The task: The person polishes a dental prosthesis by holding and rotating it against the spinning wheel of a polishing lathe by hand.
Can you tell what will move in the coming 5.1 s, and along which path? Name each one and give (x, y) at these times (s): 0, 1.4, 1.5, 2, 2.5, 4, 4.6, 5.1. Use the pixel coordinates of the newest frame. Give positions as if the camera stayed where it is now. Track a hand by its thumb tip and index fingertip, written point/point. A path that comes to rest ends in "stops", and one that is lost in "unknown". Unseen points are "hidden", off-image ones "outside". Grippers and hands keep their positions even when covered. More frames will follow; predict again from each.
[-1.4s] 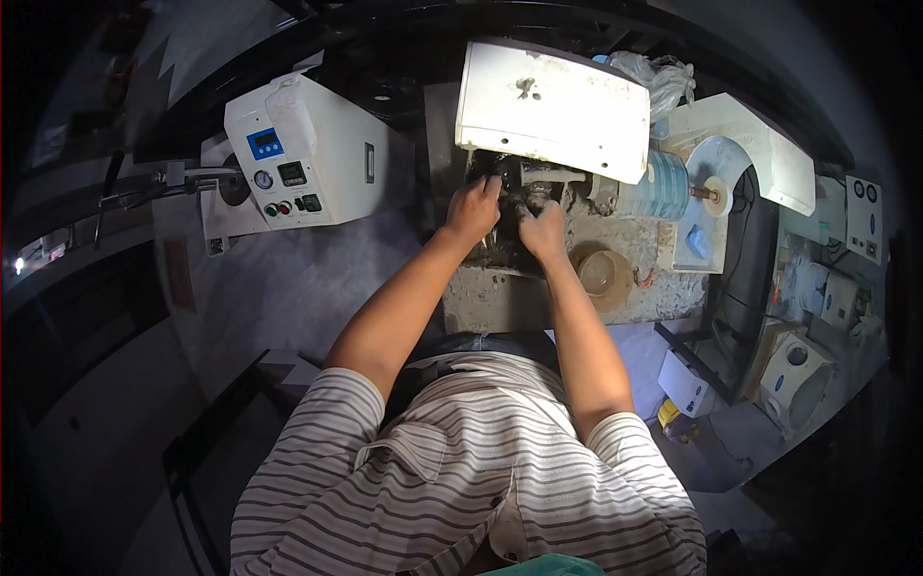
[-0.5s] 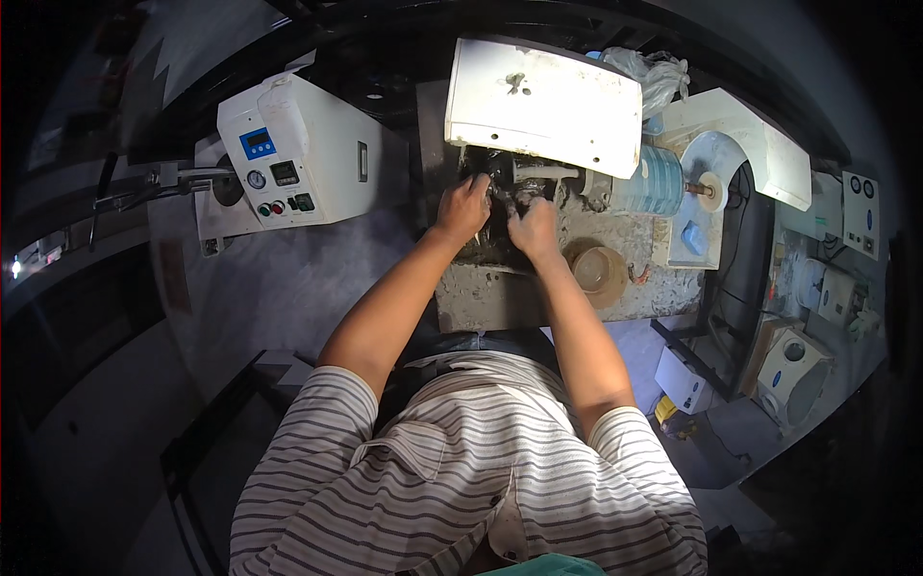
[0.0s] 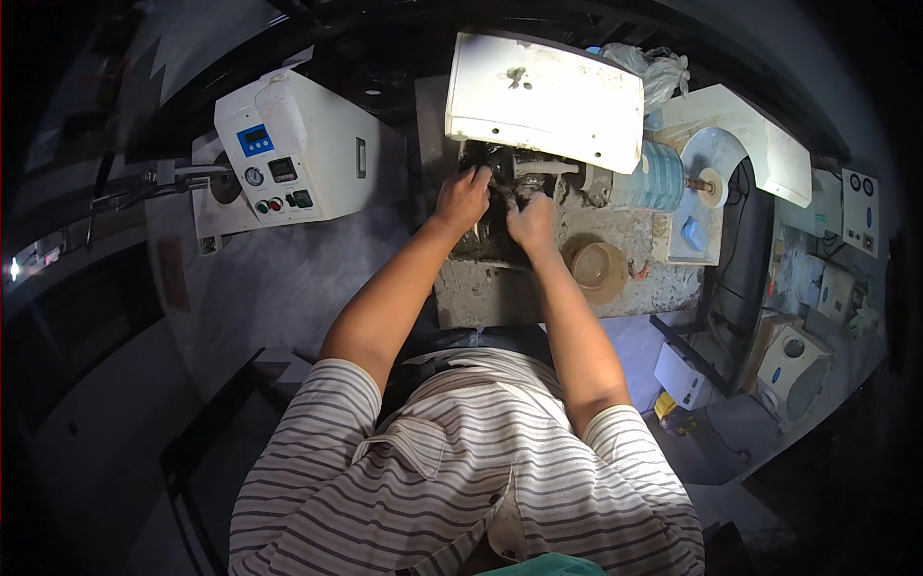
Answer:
small dental prosthesis: (499, 186) (502, 187) (504, 188) (480, 200) (460, 201) (490, 167) (490, 169) (495, 185)
left hand: (484, 189)/(484, 180) (489, 196)/(489, 187) (488, 196)/(488, 188) (458, 216)/(463, 207) (463, 208)/(452, 181) (487, 178)/(486, 170) (482, 174)/(485, 175) (490, 182)/(486, 178)
right hand: (512, 203)/(516, 196) (523, 200)/(527, 195) (521, 201)/(525, 194) (476, 214)/(486, 181) (510, 234)/(505, 224) (538, 180)/(541, 182) (532, 175)/(530, 182) (533, 187)/(532, 183)

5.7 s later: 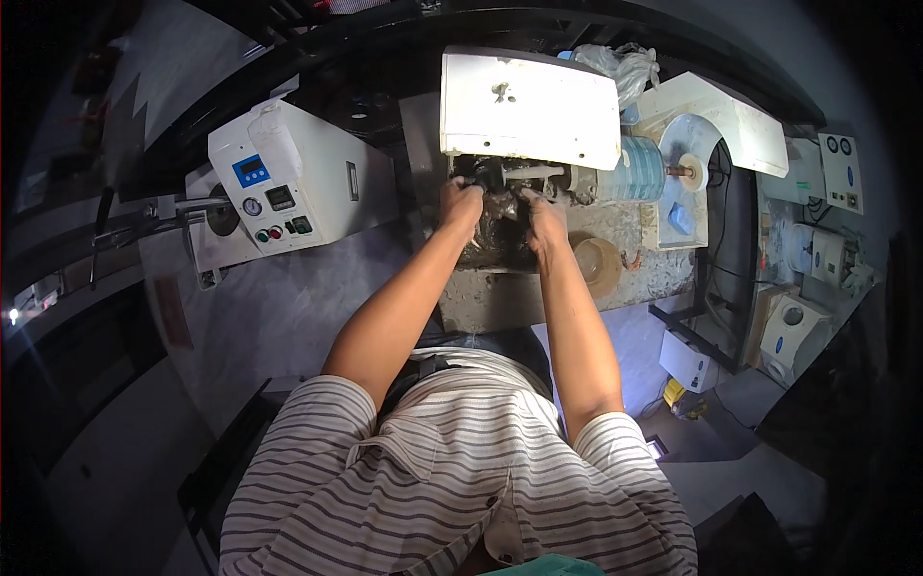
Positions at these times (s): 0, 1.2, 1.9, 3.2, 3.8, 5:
small dental prosthesis: (475, 183) (462, 213) (479, 202) (484, 186) (487, 185) (488, 180)
left hand: (476, 191)/(478, 189) (464, 228)/(474, 202) (477, 223)/(483, 198) (483, 198)/(487, 185) (486, 203)/(488, 190) (492, 198)/(496, 185)
right hand: (526, 190)/(522, 188) (492, 258)/(504, 234) (529, 211)/(524, 200) (526, 207)/(527, 192) stops

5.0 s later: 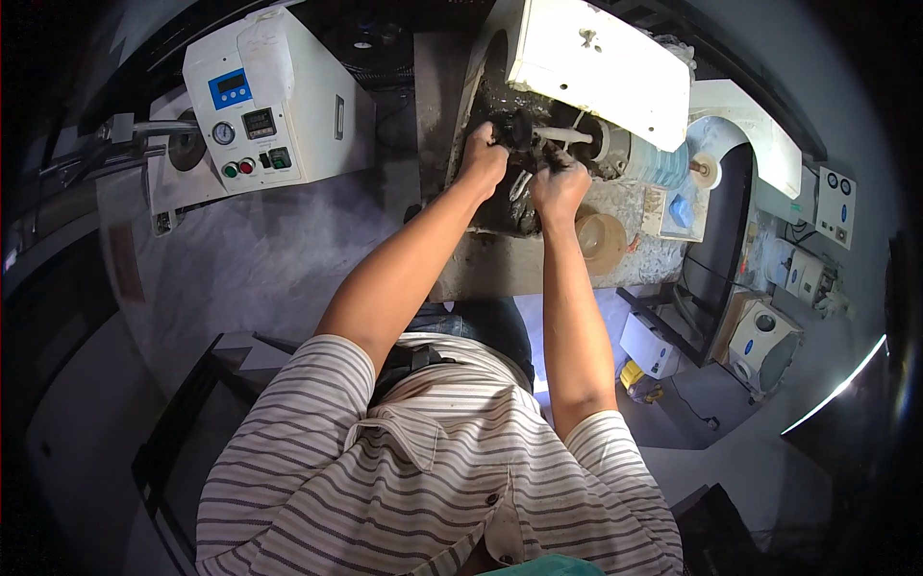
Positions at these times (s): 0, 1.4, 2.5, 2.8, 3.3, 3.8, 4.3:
small dental prosthesis: (500, 135) (500, 138) (500, 140) (498, 136) (511, 162) (503, 142) (503, 140)
left hand: (501, 156)/(508, 143) (503, 156)/(509, 142) (506, 162)/(516, 145) (504, 157)/(510, 144) (508, 175)/(523, 154) (506, 158)/(518, 144) (498, 154)/(503, 143)
right hand: (548, 171)/(550, 156) (548, 171)/(549, 154) (545, 170)/(546, 154) (545, 170)/(545, 153) (551, 190)/(552, 172) (550, 173)/(551, 157) (548, 167)/(550, 147)

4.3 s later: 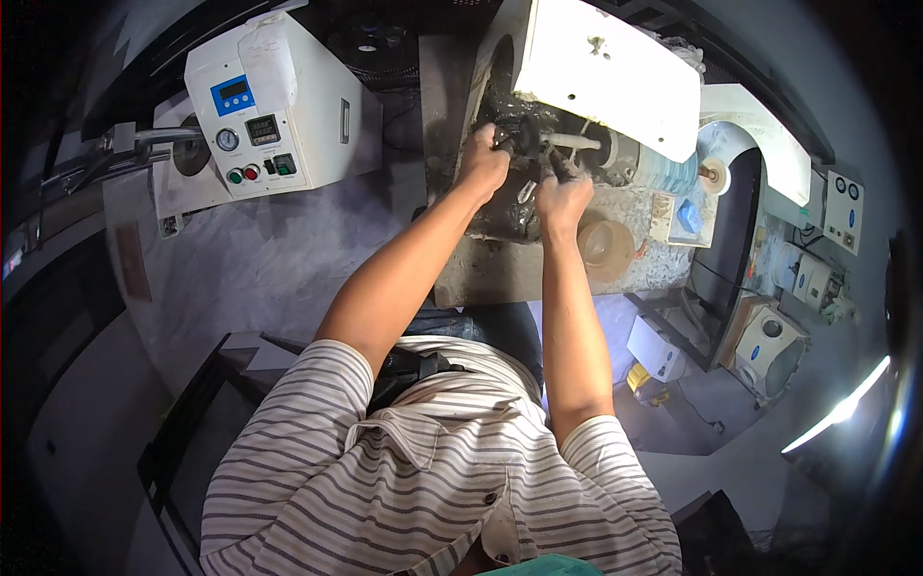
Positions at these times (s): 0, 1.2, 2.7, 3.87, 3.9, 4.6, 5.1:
small dental prosthesis: (505, 141) (506, 153) (492, 166) (496, 156) (498, 154) (499, 139) (494, 146)
left hand: (500, 156)/(505, 144) (504, 168)/(512, 155) (481, 185)/(495, 159) (496, 172)/(505, 152) (497, 169)/(504, 150) (502, 156)/(505, 140) (487, 160)/(494, 144)
right hand: (551, 170)/(552, 148) (558, 174)/(555, 153) (505, 183)/(527, 151) (551, 176)/(559, 156) (548, 174)/(554, 155) (550, 174)/(551, 154) (541, 177)/(548, 158)

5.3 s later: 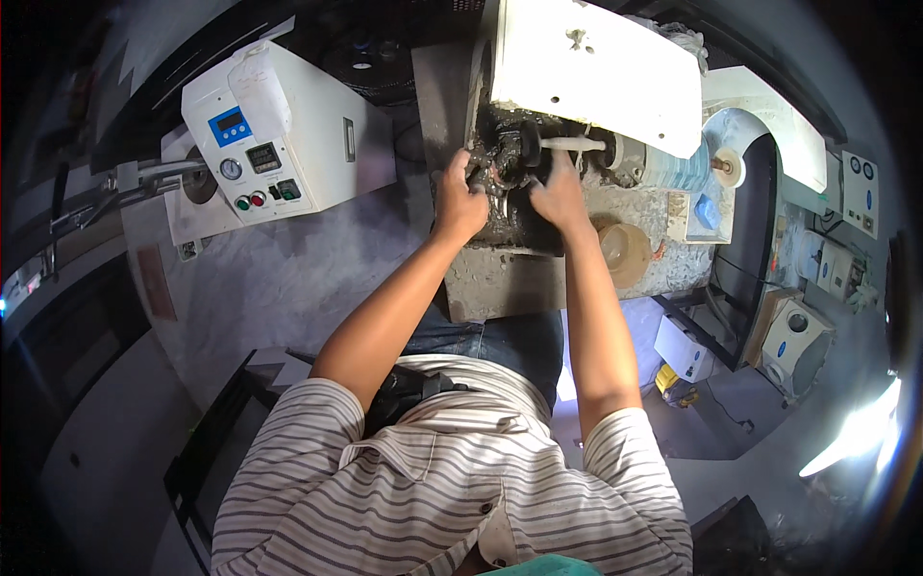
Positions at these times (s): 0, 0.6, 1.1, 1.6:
small dental prosthesis: (479, 173) (489, 178) (510, 183) (521, 166)
left hand: (474, 182)/(481, 164) (482, 191)/(498, 171) (517, 198)/(523, 167) (524, 179)/(520, 154)
right hand: (534, 178)/(551, 153) (551, 232)/(540, 214) (561, 204)/(566, 183) (563, 182)/(568, 168)

